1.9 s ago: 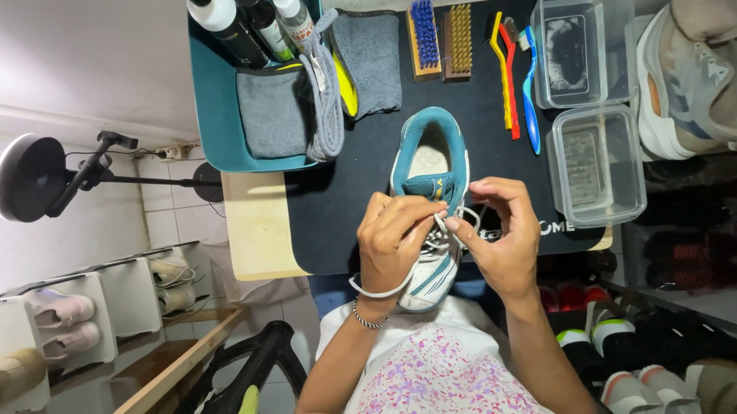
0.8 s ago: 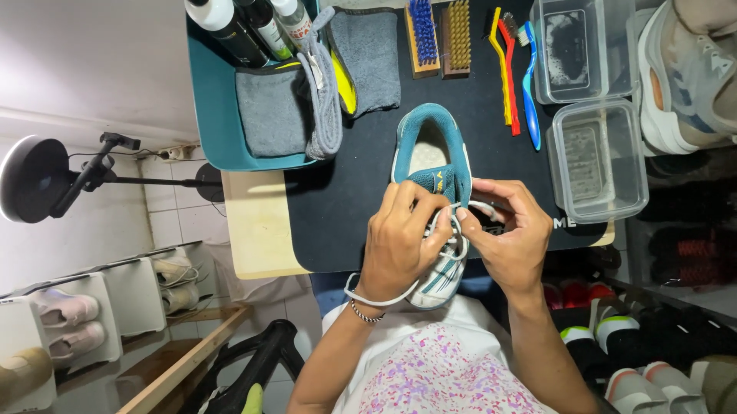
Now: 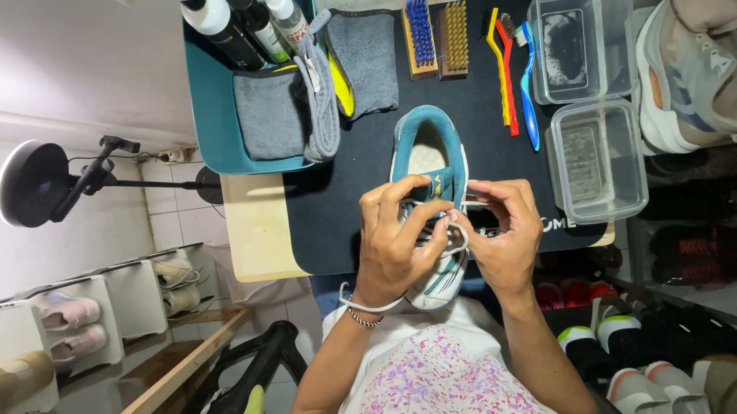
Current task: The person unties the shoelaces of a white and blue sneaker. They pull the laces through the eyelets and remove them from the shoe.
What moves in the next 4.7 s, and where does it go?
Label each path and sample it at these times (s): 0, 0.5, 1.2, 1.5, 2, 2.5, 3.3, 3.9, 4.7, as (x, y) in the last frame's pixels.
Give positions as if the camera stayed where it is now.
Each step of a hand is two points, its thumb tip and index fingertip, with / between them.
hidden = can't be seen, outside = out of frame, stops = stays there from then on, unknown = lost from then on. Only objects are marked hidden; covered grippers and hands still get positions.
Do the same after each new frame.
white shoelace: (449, 233) (444, 228) (415, 237) (428, 237) (431, 228) stops
left hand: (447, 215)/(448, 206) (439, 202)/(442, 202) (366, 229)/(367, 227) (332, 242)/(370, 226) (408, 231)/(403, 238) (397, 234)/(406, 241) (412, 230)/(422, 219) (417, 226)/(422, 217) (423, 231)/(398, 240)
right hand: (449, 208)/(473, 184) (456, 208)/(473, 184) (452, 228)/(445, 217) (496, 220)/(490, 217) (497, 206)/(505, 192) (485, 203)/(502, 176) (452, 215)/(499, 158) (455, 218)/(497, 166) (468, 215)/(489, 179)

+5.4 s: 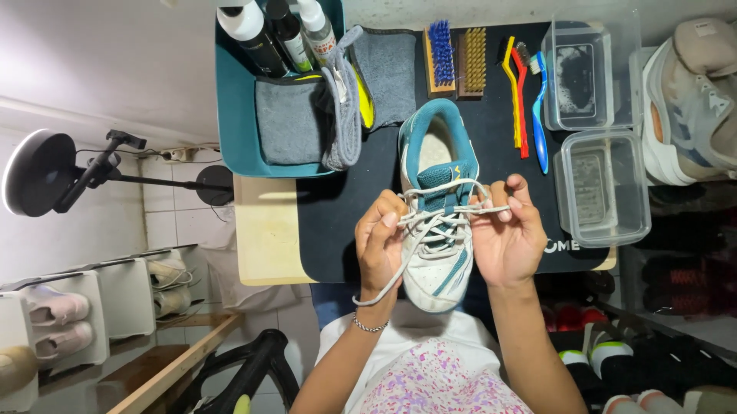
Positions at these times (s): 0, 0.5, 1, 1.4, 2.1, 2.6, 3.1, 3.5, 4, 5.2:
white and teal sneaker: (439, 205) (439, 205) (439, 205) (439, 205) (439, 205) (439, 205) (439, 205) (439, 205) (439, 205) (432, 189)
white shoelace: (435, 224) (425, 212) (426, 213) (420, 218) (417, 216) (427, 217) stops
left hand: (393, 213)/(392, 233) (392, 200)/(391, 209) (413, 225)/(392, 219) (385, 203)/(382, 219) (331, 234)/(335, 253) (290, 225)/(307, 231) (410, 220)/(400, 213) (373, 208)/(373, 213) (389, 210)/(385, 199) (422, 203)/(406, 203)
right hand: (511, 202)/(512, 179) (494, 195)/(498, 178) (483, 189)/(485, 176) (496, 200)/(489, 174) (556, 188)/(539, 158) (558, 186)/(561, 153) (464, 204)/(469, 190) (506, 181)/(505, 185) (463, 195)/(471, 188) (429, 209)/(434, 198)

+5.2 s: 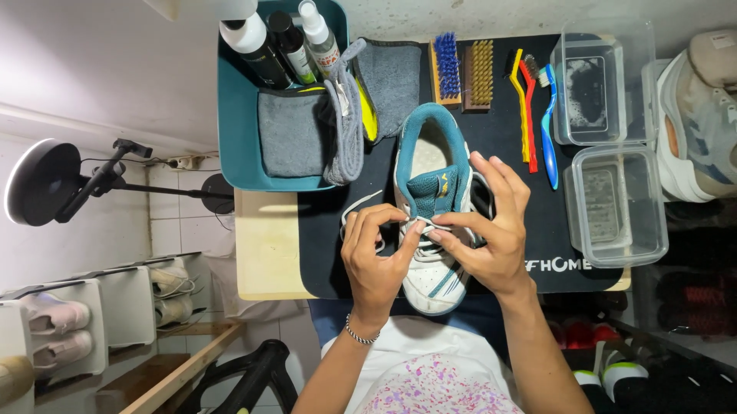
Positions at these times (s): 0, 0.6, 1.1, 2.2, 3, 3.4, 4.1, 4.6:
white shoelace: (428, 232) (438, 231) (431, 233) (429, 235) (442, 230) (430, 232) (452, 226) (468, 230)
left hand: (423, 220)/(407, 221) (410, 219)/(400, 217) (412, 219)/(402, 219) (412, 220)/(402, 219) (416, 221)/(403, 217) (414, 223)/(401, 216) (399, 225)/(392, 217) (420, 229)/(430, 226)
right hand: (431, 226)/(437, 215) (485, 229)/(477, 230) (449, 213)/(445, 215) (456, 217)/(447, 220) (488, 223)/(487, 207) (423, 216)/(419, 210) (503, 200)/(494, 203) (547, 209)/(526, 190)

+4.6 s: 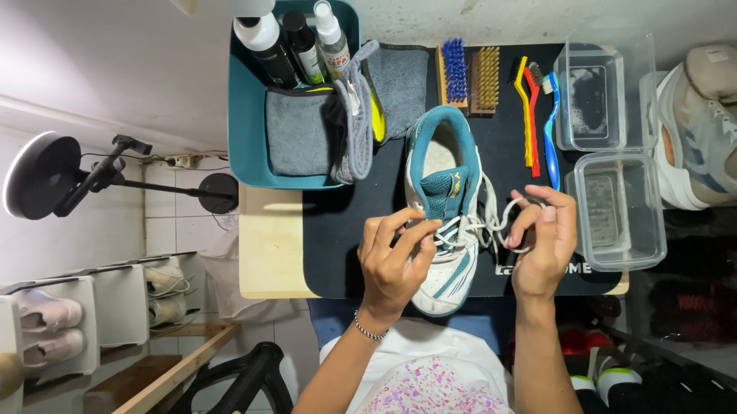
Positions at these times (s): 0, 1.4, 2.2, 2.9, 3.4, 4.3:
white shoelace: (472, 230) (474, 228) (437, 231) (469, 232) (447, 237) (443, 229)
left hand: (426, 227)/(437, 224) (446, 217)/(459, 208) (378, 219)/(380, 215) (450, 216)/(458, 211) (423, 238)/(426, 235) (439, 232)/(430, 217)
right hand: (551, 210)/(530, 192) (478, 233)/(478, 229) (457, 222)/(478, 210) (455, 225)/(476, 211) (465, 223)/(480, 201) (456, 225)/(485, 217)

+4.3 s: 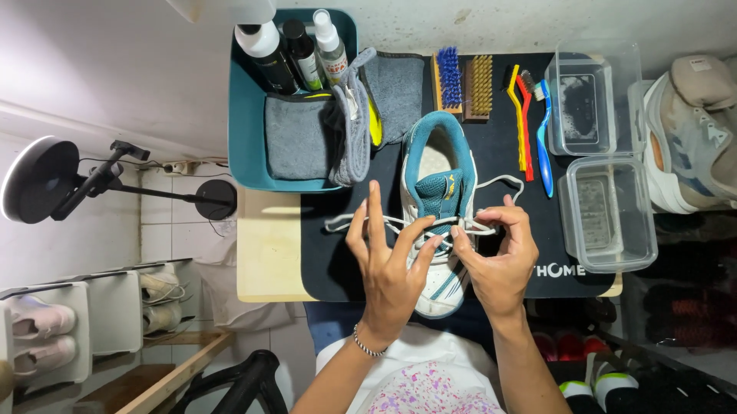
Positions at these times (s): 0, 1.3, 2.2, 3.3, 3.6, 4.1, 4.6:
white shoelace: (440, 230) (422, 241) (439, 237) (445, 238) (443, 237) (442, 237) (425, 243)
left hand: (436, 232)/(427, 218) (387, 237)/(375, 231) (401, 223)/(399, 221) (409, 222)/(396, 217) (416, 223)/(398, 221) stops
right hand: (453, 226)/(480, 218) (456, 235)/(457, 231) (504, 232)/(501, 233) (517, 220)/(513, 220) (462, 234)/(464, 222) (490, 216)/(489, 214) (432, 230)/(432, 226)

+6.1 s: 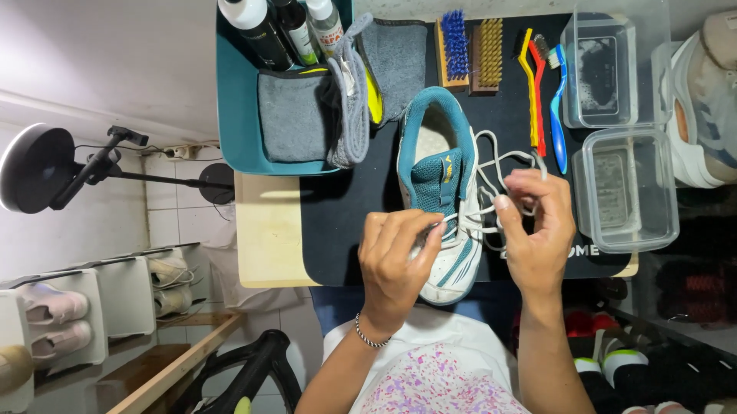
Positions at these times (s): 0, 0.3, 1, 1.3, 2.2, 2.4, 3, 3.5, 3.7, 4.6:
white shoelace: (481, 209) (478, 199) (436, 225) (447, 217) (438, 217) (449, 226) (451, 227) (425, 222) (431, 226) (419, 224)
left hand: (442, 222)/(440, 216) (450, 216)/(453, 213) (381, 220)/(384, 220) (452, 231)/(452, 218) (383, 233)/(373, 224) (457, 256)/(443, 235) (433, 219)/(435, 220) (311, 234)/(320, 234) (389, 224)/(372, 214) (403, 218)/(403, 216)
right hand: (501, 192)/(510, 182) (455, 205)/(474, 196) (473, 199)/(483, 199) (463, 201)/(479, 196) (474, 199)/(485, 194) (471, 200)/(484, 194) stops

